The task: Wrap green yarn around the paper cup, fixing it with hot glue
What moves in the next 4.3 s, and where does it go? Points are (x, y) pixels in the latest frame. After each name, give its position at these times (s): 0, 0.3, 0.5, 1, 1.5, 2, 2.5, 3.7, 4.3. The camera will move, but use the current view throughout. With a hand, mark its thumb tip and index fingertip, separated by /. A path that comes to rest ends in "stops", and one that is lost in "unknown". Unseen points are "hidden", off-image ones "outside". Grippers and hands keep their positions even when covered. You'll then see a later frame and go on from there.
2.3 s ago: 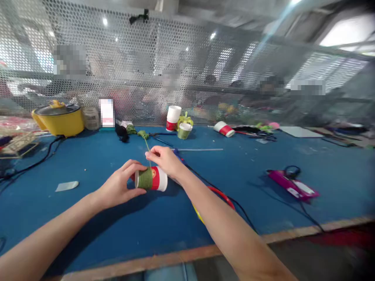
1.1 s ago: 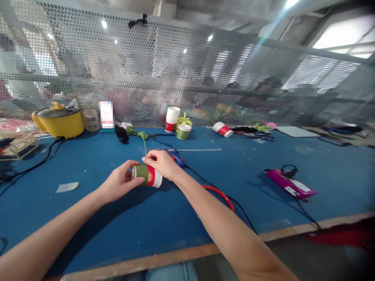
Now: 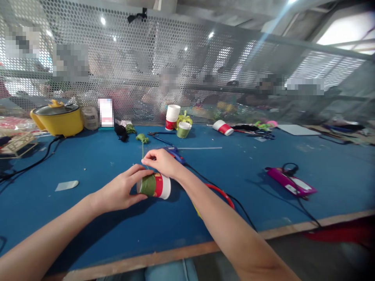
red and white paper cup wrapped in green yarn: (154, 186) (154, 185) (154, 185) (156, 185) (156, 185) (155, 186) (154, 183) (146, 176) (144, 175)
green yarn: (142, 141) (143, 140) (142, 144) (147, 121) (150, 120) (132, 132) stops
blue hot glue gun: (177, 155) (177, 155) (177, 155) (177, 155) (177, 155) (177, 155) (170, 152) (171, 152) (172, 162)
left hand: (145, 195)/(155, 173) (145, 195)/(154, 174) (146, 196)/(155, 174) (147, 197)/(156, 174) (147, 196)/(156, 174) (147, 197)/(155, 174) (145, 194)/(153, 173) (137, 184)/(145, 166) (137, 182)/(144, 165)
right hand: (142, 161)/(144, 164) (142, 149)/(141, 149) (140, 134)/(139, 131) (144, 111)/(141, 107) (142, 105)/(140, 103) (144, 126)/(146, 131) (178, 159)/(178, 160) (170, 165)/(172, 168) (170, 172)/(174, 174)

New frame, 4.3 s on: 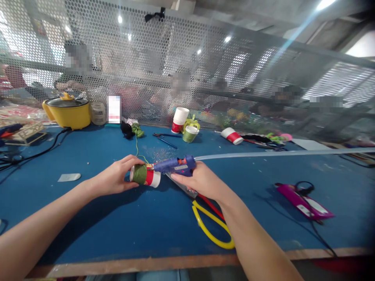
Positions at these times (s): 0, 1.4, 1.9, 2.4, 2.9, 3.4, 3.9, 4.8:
right hand: (172, 176)/(176, 178) (172, 172)/(174, 174) (173, 174)/(176, 180) (173, 175)/(176, 179) (172, 171)/(170, 172) (172, 172)/(171, 174) stops

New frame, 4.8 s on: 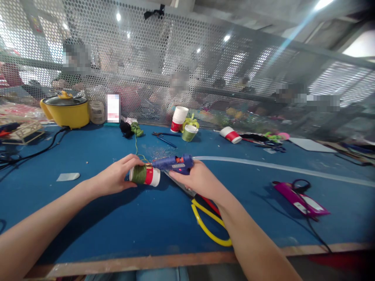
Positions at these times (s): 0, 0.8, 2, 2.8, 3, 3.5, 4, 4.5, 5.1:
red and white paper cup wrapped in green yarn: (145, 175) (146, 174) (153, 182) stops
green yarn: (137, 130) (137, 130) (136, 144) (138, 148) stops
blue hot glue gun: (176, 163) (180, 150) (187, 161) stops
left hand: (136, 182)/(145, 167) (135, 184)/(144, 167) (139, 189)/(153, 176) (146, 189)/(151, 167) (146, 191)/(150, 170) (146, 189)/(153, 171) (144, 184)/(153, 171) (146, 179)/(150, 171) (147, 186)/(152, 171)
right hand: (172, 170)/(172, 174) (175, 155)/(178, 161) (149, 149)/(146, 167) (155, 153)/(158, 157) (156, 152)/(160, 156) (153, 156)/(157, 160) (151, 159)/(155, 163) stops

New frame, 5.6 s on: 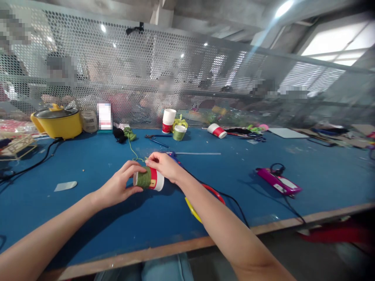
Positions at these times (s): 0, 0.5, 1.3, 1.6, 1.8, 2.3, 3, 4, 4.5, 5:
red and white paper cup wrapped in green yarn: (149, 179) (153, 187) (147, 180) (145, 178) (144, 176) (142, 174) (141, 171) (139, 170) (139, 171) (142, 172)
green yarn: (132, 149) (132, 149) (129, 136) stops
blue hot glue gun: (174, 157) (174, 157) (174, 157) (167, 156) (167, 152) (168, 149) (164, 156) stops
left hand: (142, 186)/(147, 173) (142, 196)/(153, 174) (139, 189)/(146, 171) (137, 186)/(145, 170) (134, 184)/(143, 168) (131, 181)/(142, 166) (130, 176)/(141, 166) (131, 176)/(139, 163) (131, 176)/(140, 164) (130, 177)/(142, 169)
right hand: (145, 161)/(149, 164) (141, 165)/(145, 167) (174, 154)/(179, 159) (172, 164)/(174, 163) (173, 160)/(172, 159) (168, 158)/(169, 160) (162, 167)/(172, 172) stops

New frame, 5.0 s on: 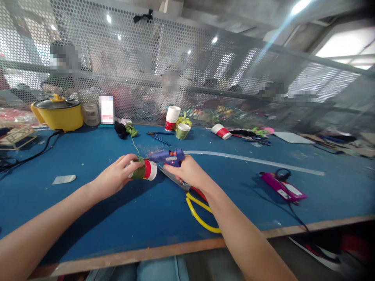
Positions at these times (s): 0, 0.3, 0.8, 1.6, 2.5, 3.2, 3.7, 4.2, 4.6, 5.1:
red and white paper cup wrapped in green yarn: (144, 169) (141, 169) (139, 167) (144, 169) (142, 168) (148, 173) (148, 173) (147, 173) (151, 176) (151, 173)
green yarn: (132, 131) (132, 131) (132, 131) (132, 131) (132, 131) (132, 144) (133, 144) (137, 142) stops
blue hot glue gun: (168, 157) (170, 158) (169, 160) (168, 157) (169, 154) (182, 161) stops
left hand: (130, 174)/(143, 166) (133, 174)/(141, 163) (132, 174)/(137, 160) (130, 174)/(143, 166) (133, 177)/(142, 164) (135, 177)/(148, 173) (133, 176)/(148, 173) (137, 179)/(146, 161) (142, 184)/(146, 166) (143, 184)/(147, 166)
right hand: (165, 166)/(174, 173) (165, 166)/(172, 173) (164, 170)/(170, 174) (164, 166)/(172, 171) (170, 154)/(174, 158) (138, 160)/(142, 160) (143, 158)/(149, 162) (147, 153)/(151, 155) (148, 154)/(147, 152) (147, 156)/(145, 154)

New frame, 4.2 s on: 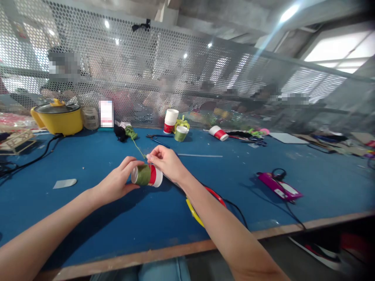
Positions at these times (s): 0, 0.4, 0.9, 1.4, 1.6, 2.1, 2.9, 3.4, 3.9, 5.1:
red and white paper cup wrapped in green yarn: (147, 176) (151, 178) (152, 175) (151, 176) (150, 176) (151, 177) (151, 183) (151, 184) (149, 181) (145, 179)
green yarn: (137, 145) (137, 145) (135, 146) (136, 146) (136, 146) (136, 146) (134, 145) (134, 145) (131, 134) (131, 134)
blue hot glue gun: (181, 163) (181, 163) (181, 163) (181, 163) (181, 163) (181, 163) (181, 163) (181, 163) (181, 163) (177, 149)
left hand: (138, 182)/(146, 164) (142, 186)/(146, 168) (144, 187)/(147, 168) (144, 183)/(147, 170) (144, 184)/(148, 168) (144, 185)/(150, 168) (143, 194)/(154, 172) (144, 196)/(154, 173) (140, 191)/(150, 172) (136, 185)/(148, 173)
right hand: (147, 155)/(151, 158) (148, 157)/(147, 154) (147, 158)/(145, 156) (146, 159)/(144, 157) (147, 159)/(144, 157) (146, 160)/(144, 158) (143, 168)/(141, 165) (143, 167)/(140, 166) (175, 145)/(174, 150) (172, 160)/(168, 160)

